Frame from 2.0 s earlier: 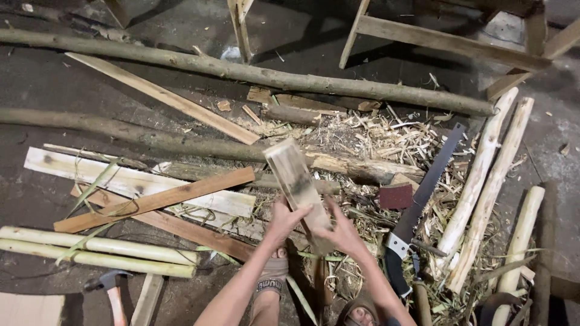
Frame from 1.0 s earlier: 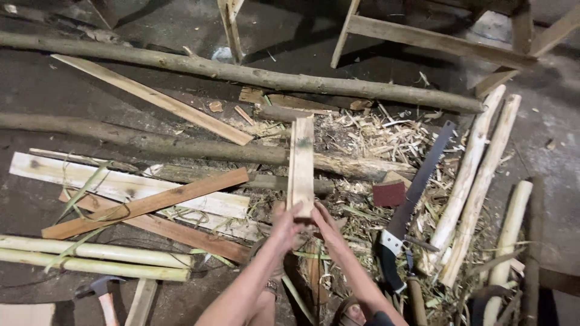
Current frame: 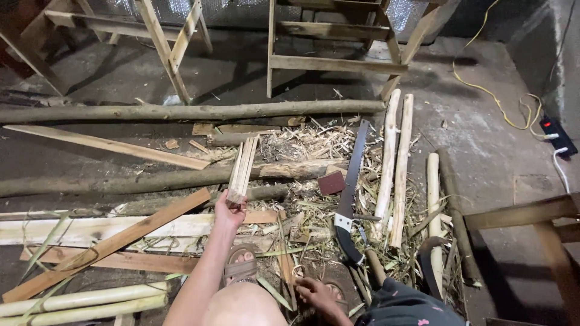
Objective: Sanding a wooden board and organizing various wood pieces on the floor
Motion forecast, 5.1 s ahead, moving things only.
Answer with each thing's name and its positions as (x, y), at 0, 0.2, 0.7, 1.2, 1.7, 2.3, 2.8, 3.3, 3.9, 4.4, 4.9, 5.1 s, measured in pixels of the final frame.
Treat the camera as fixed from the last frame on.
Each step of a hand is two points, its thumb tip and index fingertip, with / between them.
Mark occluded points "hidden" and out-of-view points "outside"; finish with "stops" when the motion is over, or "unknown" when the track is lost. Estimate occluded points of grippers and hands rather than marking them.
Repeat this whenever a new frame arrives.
stack of short pale wooden slats: (242, 170) (242, 171) (254, 177) (254, 174) (246, 167) (226, 154) (223, 151) stops
orange-brown wooden plank: (111, 245) (111, 245) (111, 245) (111, 245) (111, 245) (111, 245) (111, 245) (106, 242) (112, 231) (130, 187) (144, 199) (114, 209)
left hand: (226, 190)/(237, 190) (226, 191)/(238, 192) (248, 204)/(250, 207) (253, 209)/(254, 211) (252, 209)/(247, 203) (232, 186)/(227, 188) (211, 193)/(231, 195) (174, 216)/(169, 196) (180, 208)/(193, 189) (223, 199)/(236, 186) (216, 213)/(232, 195) (209, 222)/(224, 203)
right hand: (300, 285)/(296, 281) (304, 285)/(301, 277) (306, 287)/(300, 282) (306, 286)/(301, 280) (307, 291)/(303, 287) (315, 288)/(310, 287) (310, 288)/(306, 284) (310, 283)/(306, 281) stops

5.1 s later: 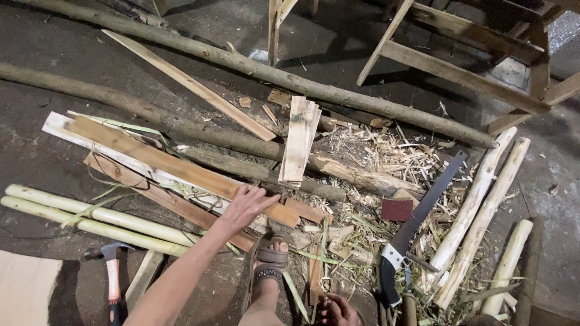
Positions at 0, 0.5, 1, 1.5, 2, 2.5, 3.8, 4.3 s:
orange-brown wooden plank: (181, 170) (109, 210) (126, 220) (143, 208) (143, 208) (143, 208) (143, 208) hidden
reddish-brown wooden plank: (169, 200) (169, 200) (169, 200) (156, 203) (118, 208) (128, 206) stops
wide white wooden plank: (147, 168) (147, 168) (147, 168) (147, 168) (147, 168) (150, 159) (175, 209) (171, 214)
left hand: (256, 205)/(278, 193) (190, 248)/(216, 238) (220, 256)/(217, 230) (227, 235)/(225, 218) (218, 222)/(197, 228) (217, 202)/(234, 177) (261, 258)/(263, 243) (233, 216)/(243, 196)

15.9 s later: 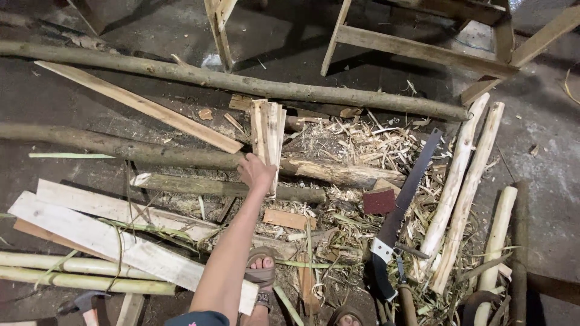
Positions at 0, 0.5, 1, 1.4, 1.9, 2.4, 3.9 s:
short narrow knotty wood pieces: (260, 143) (251, 150) (260, 146) (276, 156) (301, 197) (336, 249) (262, 149)
left hand: (274, 167)/(255, 160) (266, 175)/(253, 166) (272, 165)/(262, 155) (293, 172)/(276, 153) (337, 233)/(319, 202) (345, 269)/(347, 248) (213, 225)/(202, 213)

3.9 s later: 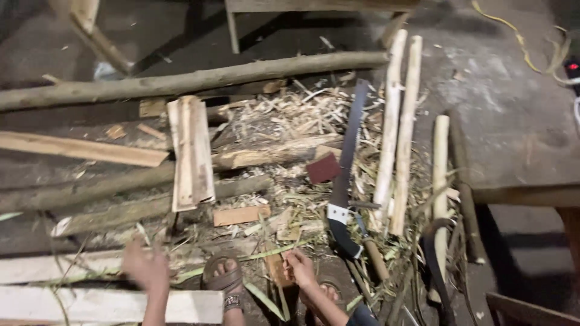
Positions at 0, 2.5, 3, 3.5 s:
long pale plank with brown streak: (113, 263) (113, 257) (90, 257) (74, 266)
left hand: (157, 242)/(140, 235) (160, 253)/(163, 236) (129, 252)/(131, 244) (169, 253)/(167, 225)

